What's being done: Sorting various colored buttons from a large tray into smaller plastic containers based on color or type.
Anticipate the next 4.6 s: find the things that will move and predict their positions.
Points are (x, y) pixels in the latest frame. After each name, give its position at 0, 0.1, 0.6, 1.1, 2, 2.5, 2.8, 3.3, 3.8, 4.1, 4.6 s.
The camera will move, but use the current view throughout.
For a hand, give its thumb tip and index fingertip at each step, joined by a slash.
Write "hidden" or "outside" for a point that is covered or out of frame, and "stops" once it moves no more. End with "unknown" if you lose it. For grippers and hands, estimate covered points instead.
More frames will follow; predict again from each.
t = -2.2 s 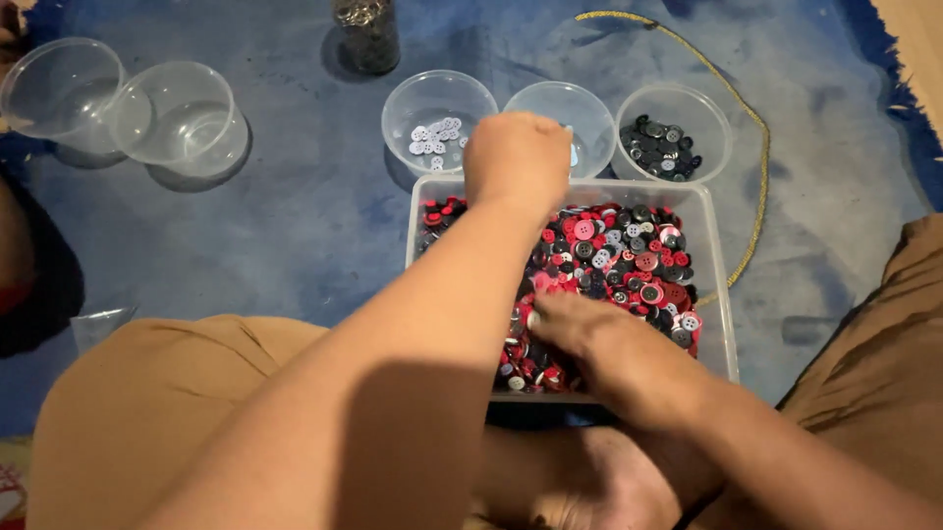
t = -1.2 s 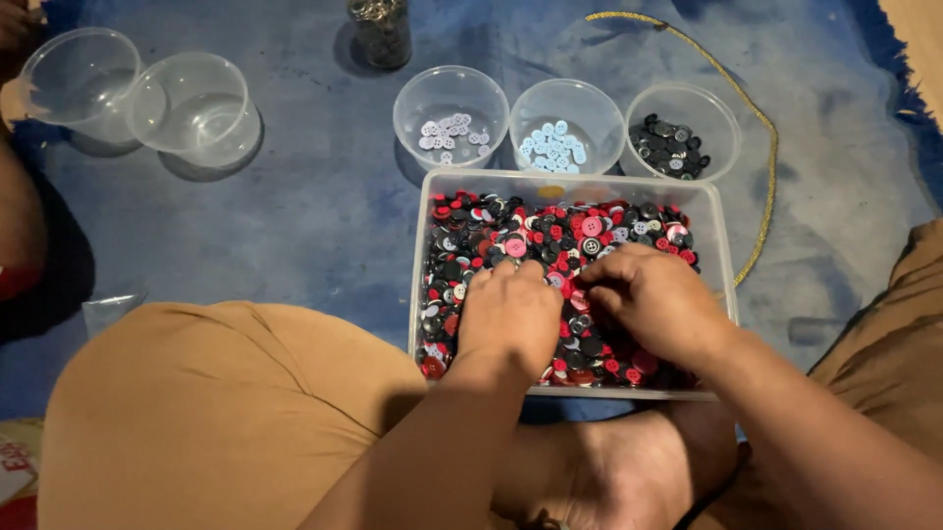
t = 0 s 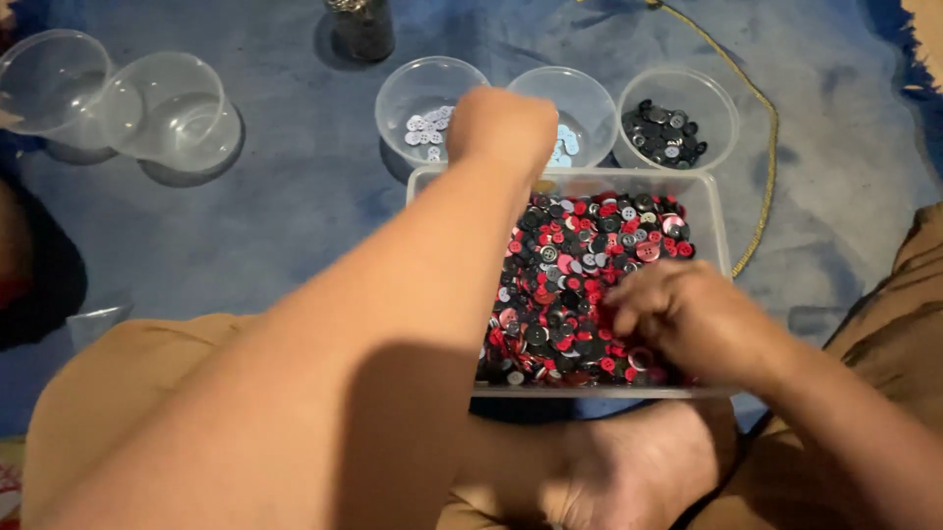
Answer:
left hand: (525, 121)/(521, 129) (528, 110)/(540, 123) (552, 268)/(552, 276) (571, 278)/(564, 288) (594, 274)/(598, 284) (477, 115)/(477, 137) (538, 242)/(551, 257) (570, 270)/(585, 275) (551, 268)/(551, 274) (518, 206)/(512, 221) (490, 153)/(494, 159)
right hand: (653, 327)/(628, 332) (657, 282)/(638, 278) (597, 286)/(596, 274) (615, 270)/(617, 271) (618, 283)/(613, 285) (616, 289)/(613, 272) (609, 284)/(605, 276) (619, 276)/(609, 296) (629, 275)/(621, 260) (610, 278)/(601, 266) (599, 273)/(601, 273)

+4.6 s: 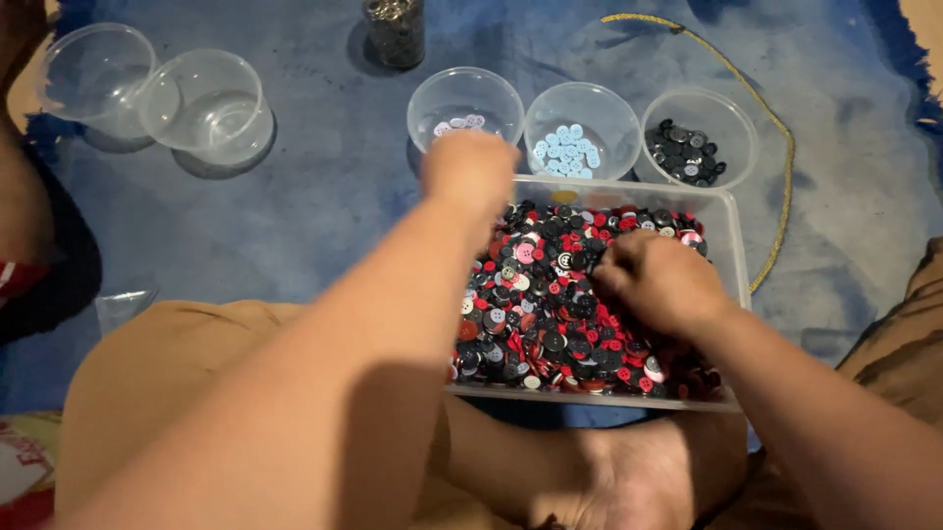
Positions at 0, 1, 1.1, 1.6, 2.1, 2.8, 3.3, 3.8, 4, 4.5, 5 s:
small light blue button: hidden hidden hidden hidden hidden hidden (562, 306) (579, 295) (613, 178) hidden hidden
left hand: (504, 151)/(507, 158) (541, 253)/(556, 246) (538, 243)/(543, 240) (506, 149)/(511, 163) (566, 358)/(555, 362) (539, 334)/(539, 339) (566, 327)/(561, 312) (554, 314)/(554, 324) (545, 311)/(547, 313) (531, 342)/(526, 338) (533, 326)/(548, 327)
right hand: (608, 275)/(609, 275) (601, 304)/(591, 301) (616, 292)/(601, 289) (599, 290)/(590, 276) (613, 375)/(592, 341) (596, 305)/(596, 293) (579, 307)/(576, 317) (593, 307)/(595, 310) (622, 176)/(624, 197) (548, 366)/(543, 330) (636, 288)/(621, 264)

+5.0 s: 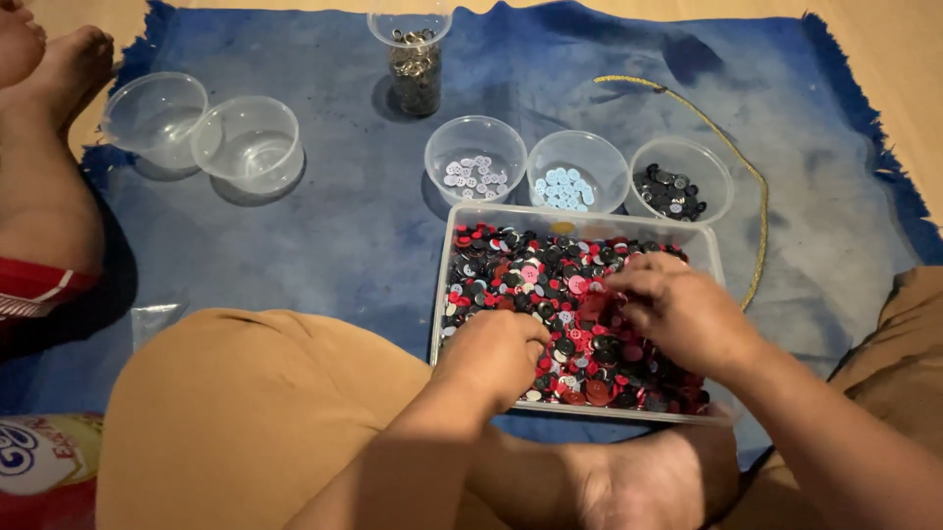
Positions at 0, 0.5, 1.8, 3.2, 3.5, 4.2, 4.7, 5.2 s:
left hand: (531, 346)/(544, 348) (518, 338)/(533, 349) (559, 335)/(567, 342) (526, 317)/(528, 323) (521, 336)/(536, 330) (525, 345)/(529, 349) (520, 328)/(518, 330) (529, 335)/(521, 344)
right hand: (626, 314)/(611, 292) (583, 362)/(582, 354) (587, 329)/(575, 313) (554, 187)/(550, 174) (555, 323)/(554, 313) (558, 367)/(557, 356) (586, 334)/(579, 332) (589, 334)/(573, 334)

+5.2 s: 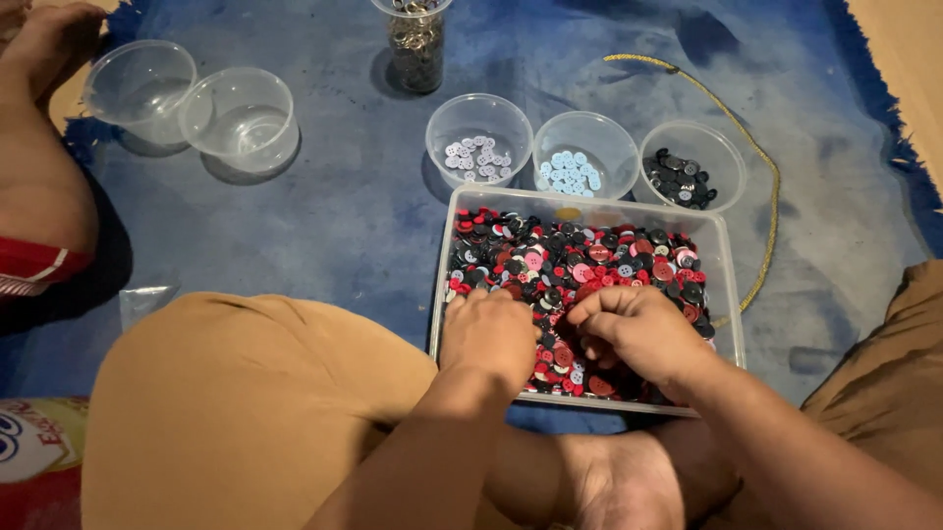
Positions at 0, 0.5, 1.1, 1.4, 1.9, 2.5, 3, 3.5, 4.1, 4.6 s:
small light blue button: hidden (557, 313) (579, 305) (619, 173) hidden hidden hidden hidden hidden hidden
left hand: (528, 326)/(519, 334) (541, 317)/(546, 329) (530, 313)/(539, 318) (531, 318)/(542, 326) (547, 325)/(550, 331) (553, 310)/(556, 317) (565, 320)/(562, 326) (478, 152)/(480, 176) (513, 216)/(514, 231) (538, 328)/(548, 322)
right hand: (590, 325)/(573, 324) (568, 332)/(561, 332) (584, 308)/(588, 319) (621, 176)/(622, 176) (575, 313)/(563, 299) (576, 304)/(568, 293) (578, 317)/(563, 305) (670, 279)/(651, 264) (671, 295)/(649, 285) (598, 334)/(592, 331)

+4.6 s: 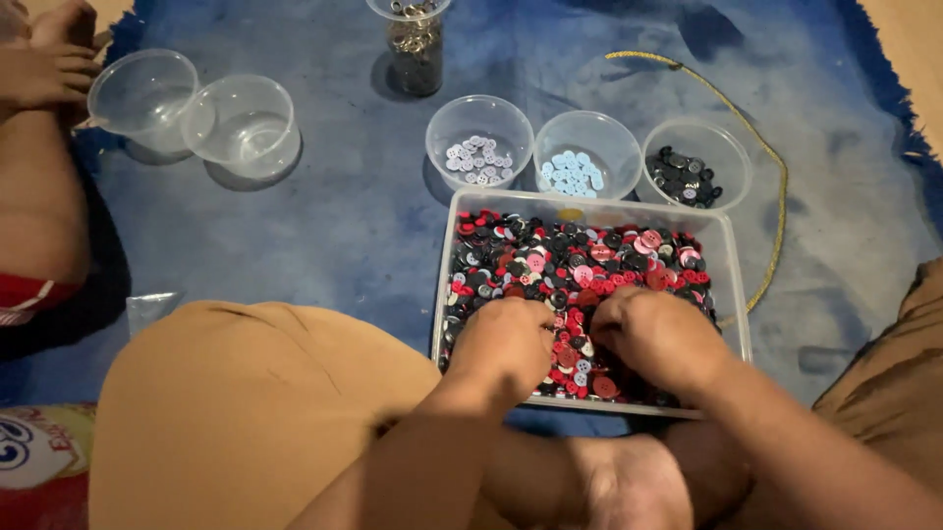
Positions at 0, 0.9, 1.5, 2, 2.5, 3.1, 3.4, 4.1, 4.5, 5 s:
small light blue button: hidden hidden hidden hidden hidden (591, 268) (579, 294) (581, 301) (570, 271) hidden
left hand: (541, 333)/(552, 327) (570, 363)/(563, 365) (576, 335)/(581, 339) (578, 333)/(584, 340) (481, 159)/(478, 171) (561, 271)/(571, 288) (576, 310)/(579, 318) (574, 318)/(581, 321) (563, 280)/(566, 291) (556, 182)/(545, 203)
right hand: (603, 338)/(596, 334) (621, 237)/(612, 227) (596, 335)/(588, 333) (594, 339)/(588, 338) (596, 240)/(599, 239) (601, 267)/(589, 271) (592, 302)/(576, 297) (591, 302)/(596, 299) stops

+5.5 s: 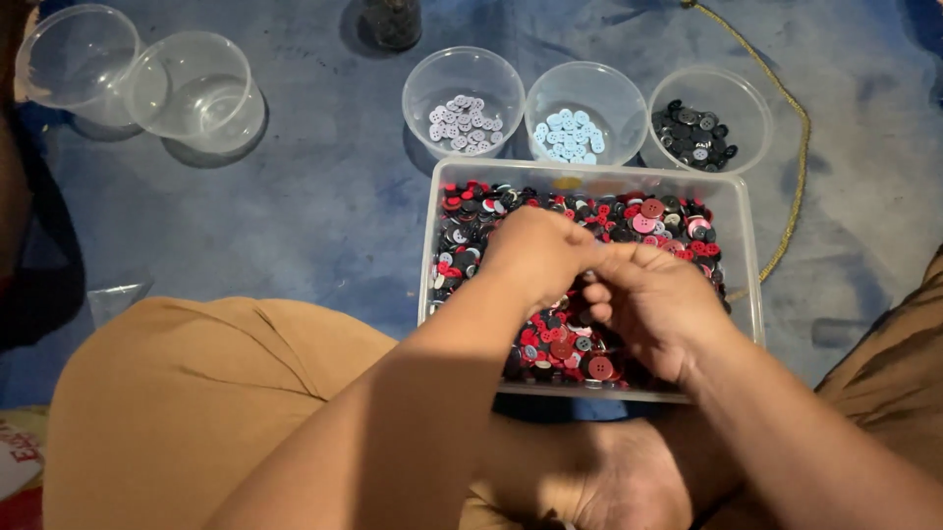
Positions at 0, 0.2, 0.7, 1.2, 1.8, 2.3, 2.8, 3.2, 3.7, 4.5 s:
small light blue button: hidden hidden hidden hidden hidden hidden hidden hidden (597, 306) (625, 270)
left hand: (597, 267)/(594, 262) (562, 277)/(564, 267) (481, 108)/(490, 104) (579, 289)/(585, 282) (576, 295)/(580, 285) (537, 223)/(548, 237) (458, 110)/(460, 90) (538, 288)/(556, 284) (543, 329)/(552, 308) (582, 361)/(571, 359)
right hand: (592, 256)/(589, 257) (578, 281)/(564, 278) (653, 244)/(657, 239) (599, 283)/(592, 290) (591, 286)/(588, 289) (594, 287)/(591, 278) (650, 269)/(640, 264) (543, 364)/(531, 330) (648, 274)/(642, 261) (628, 282)/(632, 283)

